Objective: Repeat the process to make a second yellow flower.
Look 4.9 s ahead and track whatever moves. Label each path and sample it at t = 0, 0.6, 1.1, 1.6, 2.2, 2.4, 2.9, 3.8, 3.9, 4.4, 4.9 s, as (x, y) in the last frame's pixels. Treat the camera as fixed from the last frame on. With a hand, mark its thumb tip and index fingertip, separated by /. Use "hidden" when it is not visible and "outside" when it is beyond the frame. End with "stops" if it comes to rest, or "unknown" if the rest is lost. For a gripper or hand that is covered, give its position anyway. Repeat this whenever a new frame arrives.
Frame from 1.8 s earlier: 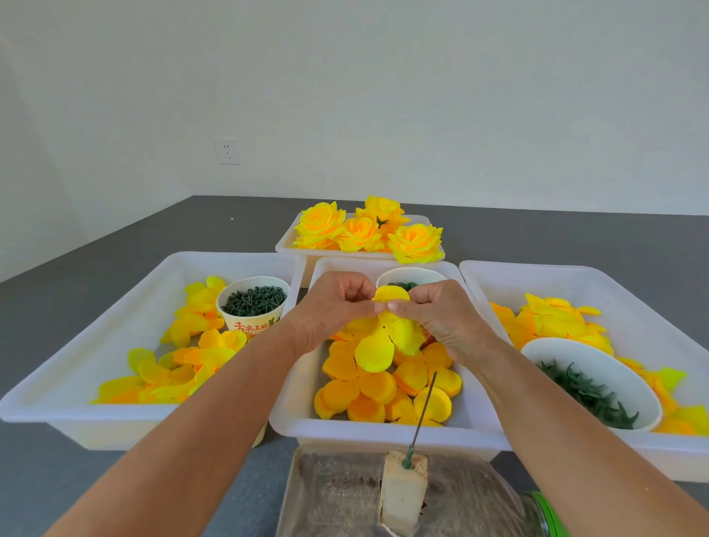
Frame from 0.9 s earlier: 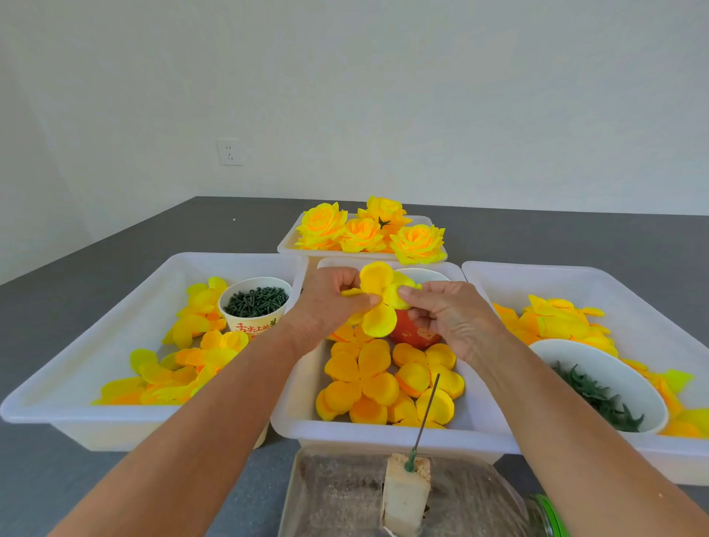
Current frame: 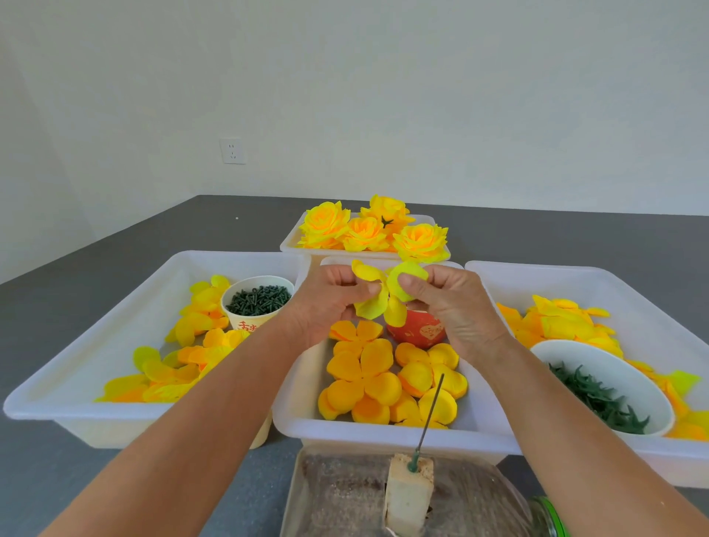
yellow rounded four-lobed petal layer: (390, 286) (427, 278) (444, 266) (426, 281) (394, 374) (412, 402) stops
yellow rounded four-lobed petal layer: (382, 288) (388, 288) (362, 277) (360, 260) (368, 263) (374, 268) (397, 309) (422, 319) (419, 332) (427, 391) (427, 391)
left hand: (378, 287)/(385, 287) (368, 279)/(368, 285) (356, 276)/(361, 278) (354, 267)/(356, 257) (357, 269)/(350, 276) (355, 279)/(364, 275) (375, 300)/(380, 284) (390, 309)/(395, 304) (394, 320)/(401, 312) (472, 281)/(465, 282) (492, 294)/(494, 298)
right hand: (401, 277)/(393, 283) (431, 257)/(441, 281) (467, 253)/(465, 268) (429, 258)/(430, 260) (368, 331)/(406, 344) (378, 351)/(386, 360) (391, 306)/(397, 292) (393, 299)/(409, 304) (398, 314)/(416, 321) (479, 307)/(474, 311) (531, 330)/(564, 317)

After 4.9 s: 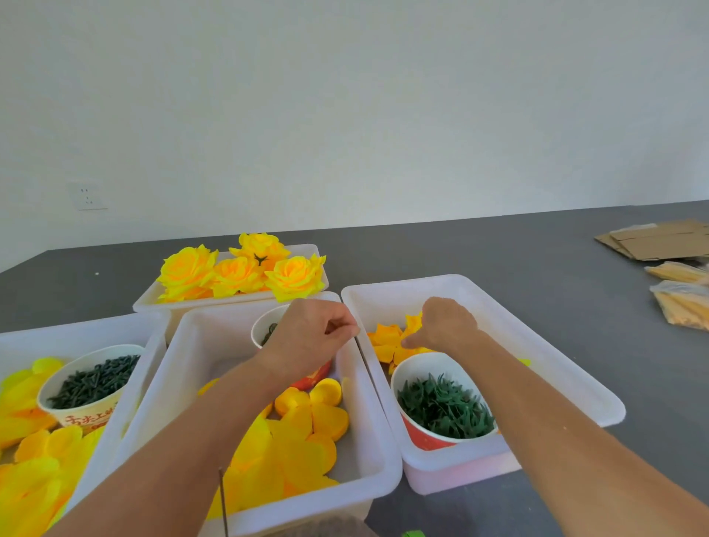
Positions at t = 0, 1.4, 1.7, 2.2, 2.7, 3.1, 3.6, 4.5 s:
yellow pointed petal layer: hidden hidden (439, 304) (347, 307) (345, 304) (339, 305) (351, 300) (354, 297)
yellow pointed petal layer: hidden hidden (437, 306) (344, 308) (341, 305) (335, 306) (344, 301) (321, 294)
left hand: (354, 323)/(357, 327) (360, 328)/(364, 330) (356, 320)/(358, 322) (347, 296)/(345, 285) (338, 293)/(343, 288) (339, 300)/(335, 290) (369, 317)/(350, 303) (301, 292)/(302, 293)
right hand: (406, 345)/(428, 329) (424, 324)/(425, 322) (456, 283)/(461, 295) (355, 300)/(355, 301) (355, 310)/(362, 317) (354, 306)/(359, 318) (353, 304)/(390, 318) (367, 300)/(366, 301)

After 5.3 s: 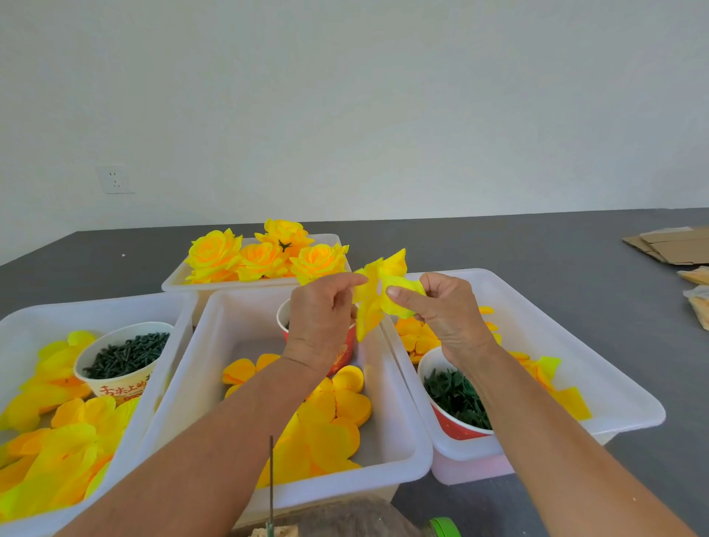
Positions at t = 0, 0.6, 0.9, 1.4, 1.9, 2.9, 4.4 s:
yellow pointed petal layer: (388, 288) (380, 298) (378, 295) (390, 292) (407, 272) (408, 277) (414, 327)
yellow pointed petal layer: (371, 293) (376, 298) (372, 301) (363, 302) (357, 293) (344, 288) (369, 288)
left hand: (340, 280)/(361, 275) (377, 297)/(385, 307) (370, 308)/(382, 289) (360, 291)/(352, 305) (347, 281)/(350, 284) (331, 271)/(311, 266) (359, 289)/(346, 270)
right hand: (387, 288)/(421, 312) (364, 318)/(378, 326) (387, 289)/(379, 291) (401, 274)/(410, 291) (424, 264)/(432, 285) (423, 267)/(437, 291) (430, 324)/(413, 313)

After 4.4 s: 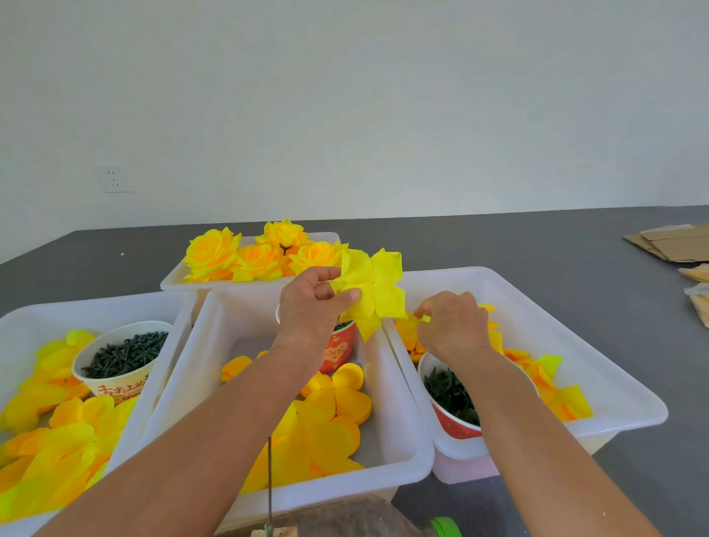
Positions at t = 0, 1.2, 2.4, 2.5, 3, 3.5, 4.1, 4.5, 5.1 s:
yellow pointed petal layer: (369, 287) (431, 277) (407, 332) (407, 332) hidden hidden hidden hidden hidden
small green plastic flower connector: hidden hidden hidden hidden hidden hidden hidden (153, 313) (245, 343)
left hand: (359, 288)/(345, 268) (349, 285)/(357, 292) (329, 274)/(339, 290) (321, 269)/(332, 284) (200, 275)/(207, 293) (134, 358)/(139, 349) (109, 320)/(111, 329) (141, 315)/(139, 307) (238, 338)/(237, 326)
right hand: (430, 323)/(413, 311) (431, 277)/(441, 273) (426, 312)/(416, 325) (419, 305)/(412, 318) (307, 313)/(300, 314) (250, 351)/(242, 354) (257, 362)/(249, 367) (254, 319)/(245, 317) (257, 348)/(227, 346)

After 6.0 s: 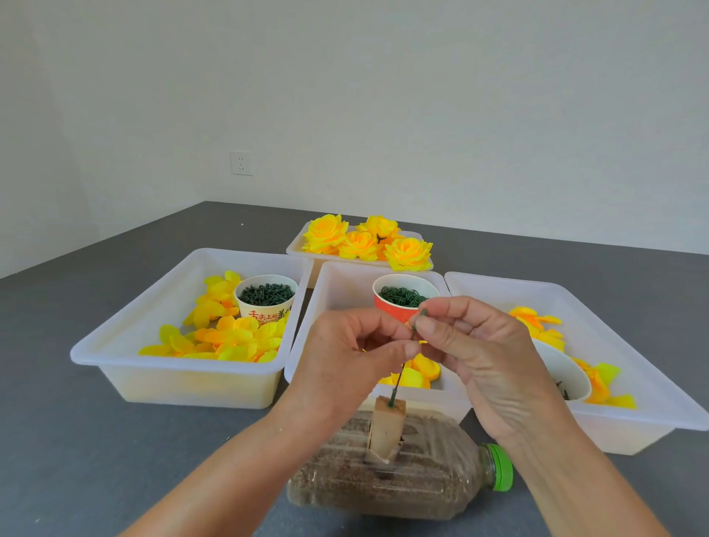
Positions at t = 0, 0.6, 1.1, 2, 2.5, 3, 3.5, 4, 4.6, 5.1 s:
small green plastic flower connector: (418, 320) (417, 325) (412, 322) (413, 328) (415, 320) (411, 327) (413, 318) (399, 359) (390, 399) (389, 402)
left hand: (418, 349)/(417, 347) (418, 348)/(419, 348) (420, 348)/(418, 351) (417, 346)/(415, 349) (417, 344)/(417, 347) (416, 345)/(414, 348) (415, 343)/(412, 350) (390, 370)/(403, 362) (403, 372)/(404, 373) (317, 314)/(321, 318)
right hand: (424, 334)/(415, 313) (422, 334)/(416, 318) (417, 335)/(411, 319) (416, 331)/(416, 318) (418, 334)/(415, 317) (409, 325)/(397, 315) (411, 334)/(408, 317) (391, 361)/(399, 344) (383, 393)/(383, 384) (381, 392)/(388, 391)

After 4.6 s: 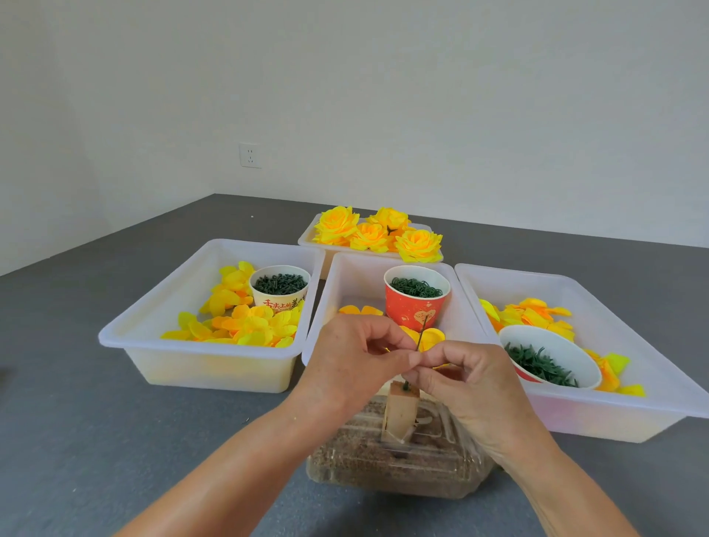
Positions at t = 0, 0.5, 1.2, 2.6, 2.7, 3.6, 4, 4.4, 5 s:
small yellow cupped petal layer: hidden hidden hidden (393, 238) (405, 238) (429, 283) (432, 297) (425, 309) (424, 319)
left hand: (419, 356)/(420, 357) (333, 301)/(337, 305) (266, 311)/(259, 314) (384, 226)/(390, 226) (399, 225)/(405, 224) (428, 282)/(427, 271) (430, 296)/(431, 290) (427, 309)/(425, 298) (422, 320)/(424, 310)
right hand: (402, 374)/(400, 366) (397, 375)/(405, 374) (397, 376)/(405, 373) (434, 250)/(437, 230) (415, 247)/(429, 206) (432, 284)/(427, 263) (431, 300)/(424, 287) (420, 312)/(415, 299) (421, 319)/(410, 305)

